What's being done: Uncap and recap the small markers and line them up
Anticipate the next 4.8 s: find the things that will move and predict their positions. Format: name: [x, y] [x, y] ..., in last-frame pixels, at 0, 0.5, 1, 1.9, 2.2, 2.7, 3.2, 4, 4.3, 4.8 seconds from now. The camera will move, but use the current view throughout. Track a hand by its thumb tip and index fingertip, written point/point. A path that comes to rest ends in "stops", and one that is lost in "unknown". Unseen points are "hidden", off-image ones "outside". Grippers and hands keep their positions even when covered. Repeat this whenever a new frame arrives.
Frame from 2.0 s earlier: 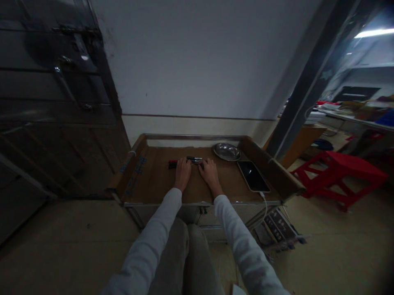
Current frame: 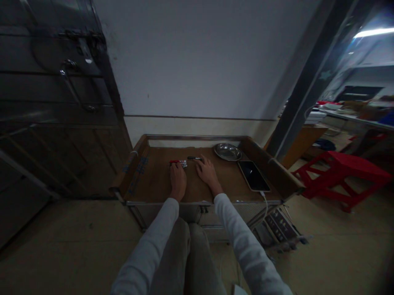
black-capped marker: [195, 158] [196, 158] [196, 158] [195, 158] [196, 158] [198, 158] [194, 163] [183, 169] [176, 170] [176, 170]
left hand: [180, 169]/[181, 166] [190, 167]/[189, 163] [193, 164]/[193, 163] [191, 163]/[191, 163] [192, 163]/[193, 163] [197, 162]/[199, 156] [195, 168]/[195, 165] [183, 169]/[182, 167] [191, 172]/[194, 172] [192, 174]/[196, 174]
right hand: [198, 166]/[195, 159] [201, 164]/[199, 160] [204, 164]/[204, 163] [202, 164]/[201, 163] [201, 165]/[199, 164] [204, 162]/[202, 161] [206, 164]/[203, 162] [202, 171]/[201, 165] stops

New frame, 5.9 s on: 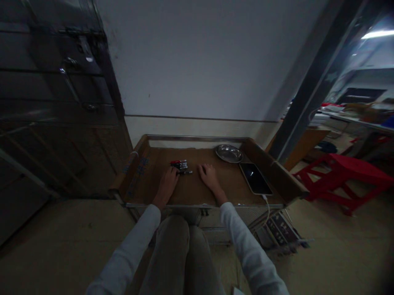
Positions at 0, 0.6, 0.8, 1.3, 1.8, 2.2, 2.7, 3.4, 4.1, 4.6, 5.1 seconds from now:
black-capped marker: [184, 172] [203, 157] [196, 154] [197, 164] stops
black-capped marker: [180, 168] hidden hidden hidden hidden hidden [180, 171] [197, 164] [193, 166] [196, 166] [198, 165]
left hand: [178, 175]/[179, 173] [200, 153]/[202, 150] [191, 149]/[193, 147] [191, 165]/[194, 163] [194, 167]/[194, 167] [184, 166]/[183, 165] [175, 173]/[177, 170] [197, 166]/[198, 163] [189, 161]/[188, 158] [191, 168]/[194, 165] [195, 171]/[195, 170]
right hand: [199, 166]/[198, 166] [207, 161]/[205, 158] [205, 161]/[204, 159] [197, 170]/[193, 168] [201, 168]/[198, 169] [202, 164]/[199, 163] [197, 166]/[195, 162] [203, 162]/[199, 161] [204, 163]/[205, 161] [197, 171]/[195, 170] [200, 171]/[198, 171]

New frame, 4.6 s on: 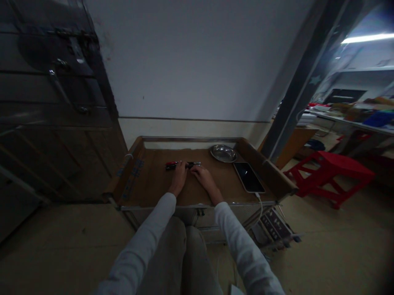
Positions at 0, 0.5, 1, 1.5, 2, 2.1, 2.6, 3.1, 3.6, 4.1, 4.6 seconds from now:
black-capped marker: [172, 168] [172, 168] [172, 168] [176, 167] [190, 167] [190, 168] [182, 166] [192, 170] stops
left hand: [187, 169]/[190, 166] [190, 172]/[191, 171] [187, 169]/[189, 169] [177, 168]/[175, 167] [194, 169]/[191, 159] [194, 169]/[192, 159] [182, 163]/[182, 157] [190, 172]/[190, 172] [189, 170]/[191, 168] [186, 168]/[188, 166] [176, 166]/[175, 164]
right hand: [193, 172]/[190, 171] [196, 172]/[194, 172] [200, 169]/[196, 169] [196, 171]/[191, 169] [198, 166]/[194, 164] [197, 167]/[193, 165] [199, 167]/[198, 163] [198, 168]/[199, 166] [195, 173]/[193, 170] [199, 169]/[197, 167] [202, 166]/[200, 165]

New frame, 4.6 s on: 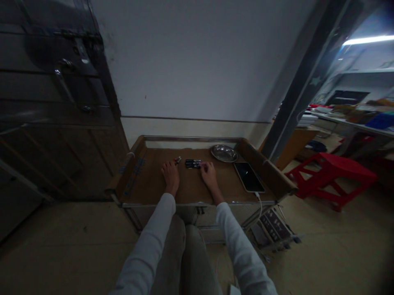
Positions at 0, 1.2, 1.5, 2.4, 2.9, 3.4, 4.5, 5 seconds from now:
red-capped marker: [176, 160] [176, 160] [176, 160] [176, 160] [175, 160] [195, 170] stops
black-capped marker: [175, 164] [187, 164] [193, 169] stops
left hand: [177, 165]/[176, 163] [185, 165]/[186, 163] [189, 173]/[192, 171] [190, 169]/[190, 170] [173, 164]/[173, 162] [192, 171]/[193, 167] [190, 173]/[191, 172] [193, 175]/[194, 175]
right hand: [202, 165]/[200, 165] [202, 164]/[201, 161] [198, 169]/[195, 165] [200, 171]/[198, 170] [195, 172]/[192, 171] [202, 164]/[199, 161] [195, 178]/[192, 173] [199, 174]/[199, 174]

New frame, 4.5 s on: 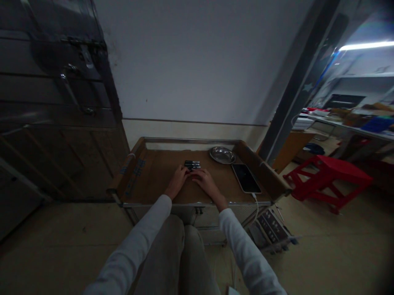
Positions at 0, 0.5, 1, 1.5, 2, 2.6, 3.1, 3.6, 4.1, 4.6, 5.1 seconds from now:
red-capped marker: [193, 173] [194, 174] [193, 174] [193, 174] [193, 174] [193, 173] [193, 171] [194, 172] [192, 168] [177, 163] [173, 166]
left hand: [189, 174]/[190, 174] [192, 176]/[193, 176] [177, 169]/[178, 163] [178, 169]/[180, 162] [179, 169]/[181, 166] [191, 175]/[190, 175] [193, 172]/[193, 171] [194, 176]/[194, 173] [192, 170]/[193, 169] [178, 165]/[180, 165] [188, 172]/[190, 172]
right hand: [194, 179]/[191, 174] [198, 175]/[198, 175] [206, 171]/[204, 166] [205, 172]/[202, 165] [206, 172]/[204, 170] [200, 175]/[200, 175] [196, 172]/[194, 171] [204, 168]/[202, 167] [204, 168]/[202, 167] [200, 171]/[195, 166] [197, 172]/[197, 171]

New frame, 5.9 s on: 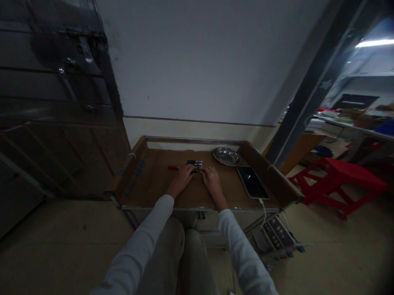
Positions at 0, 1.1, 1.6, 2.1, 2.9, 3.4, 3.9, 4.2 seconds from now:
black-capped marker: [195, 167] [195, 167] [194, 167] [194, 168] [194, 171] [180, 169] [172, 168] [172, 168]
black-capped marker: [196, 170] [180, 168] [174, 167] stops
left hand: [195, 175]/[197, 170] [178, 171]/[179, 169] [191, 169]/[192, 169] [192, 171]/[193, 172] [193, 173]/[194, 171] [177, 171]/[178, 169] [186, 168]/[188, 166] [190, 166]/[191, 166]

